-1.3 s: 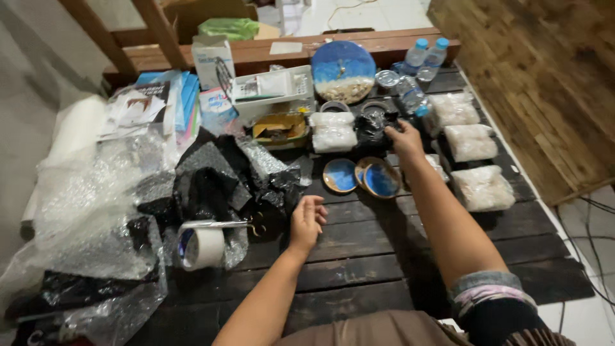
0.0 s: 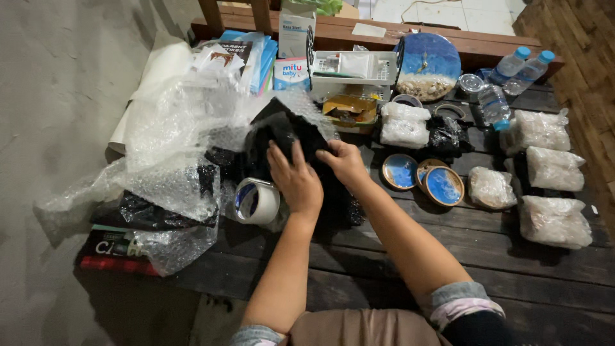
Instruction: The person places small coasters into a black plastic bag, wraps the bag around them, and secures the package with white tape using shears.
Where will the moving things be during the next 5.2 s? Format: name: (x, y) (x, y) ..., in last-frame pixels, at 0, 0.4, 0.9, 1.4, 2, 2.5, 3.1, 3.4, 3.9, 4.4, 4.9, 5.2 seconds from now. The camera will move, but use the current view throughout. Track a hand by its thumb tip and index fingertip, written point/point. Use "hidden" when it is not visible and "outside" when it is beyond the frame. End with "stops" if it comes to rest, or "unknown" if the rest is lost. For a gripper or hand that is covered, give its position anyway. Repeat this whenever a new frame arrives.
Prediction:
black plastic bag: (293, 139) (297, 147) (312, 163) (317, 166) (310, 161) (305, 173) (317, 156) (329, 142) (339, 147) (340, 161) (313, 182) (318, 160)
black bubble wrap sheet: (279, 139) (282, 134) (285, 142) (280, 144) (282, 140) (274, 147) (254, 151) (255, 151) (276, 146) (285, 187) (289, 204) (278, 194)
clear bubble wrap sheet: (197, 115) (197, 115) (197, 115) (197, 115) (197, 115) (197, 115) (229, 109) (233, 109) (255, 105) (247, 123) (249, 122) (259, 117)
left hand: (303, 165)/(294, 141) (293, 165)/(295, 157) (269, 163)/(268, 157) (267, 157)/(269, 156) (285, 164)/(290, 154) (289, 158)/(282, 158) (245, 159)/(245, 160) (230, 169)/(220, 168) (275, 161)/(249, 131) (285, 172)/(279, 162) (276, 179)/(280, 170) (249, 185)/(254, 174)
right hand: (319, 153)/(320, 151) (310, 154)/(313, 154) (332, 151)/(331, 145) (341, 143)/(340, 134) (332, 166)/(319, 139) (314, 162)/(306, 148) (326, 148)/(332, 140) (357, 125)/(361, 121) (365, 126)/(359, 115) (384, 157)/(389, 95) (304, 157)/(299, 140) (316, 128)/(313, 121)

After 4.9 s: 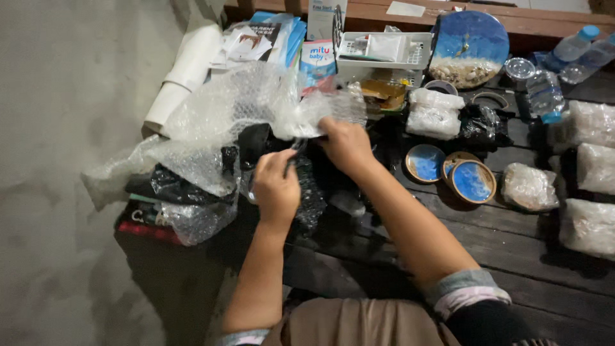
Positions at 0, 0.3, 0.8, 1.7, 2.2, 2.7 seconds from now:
black plastic bag: (332, 168) (337, 146) (337, 124) (356, 117) (369, 128) (396, 110)
black bubble wrap sheet: (303, 187) (293, 177) (269, 155) (225, 159) (297, 125) (260, 123)
clear bubble wrap sheet: (259, 104) (267, 98) (266, 82) (248, 97) (248, 97) (257, 95)
left hand: (291, 162)/(295, 153) (265, 166)/(270, 156) (229, 162)/(225, 158) (158, 174)/(150, 171) (340, 174)/(328, 131) (294, 123)/(288, 120)
right hand: (323, 142)/(319, 125) (337, 113)/(334, 105) (347, 90)/(358, 96) (385, 78)/(382, 96) (356, 128)/(355, 121) (403, 110)/(410, 97)

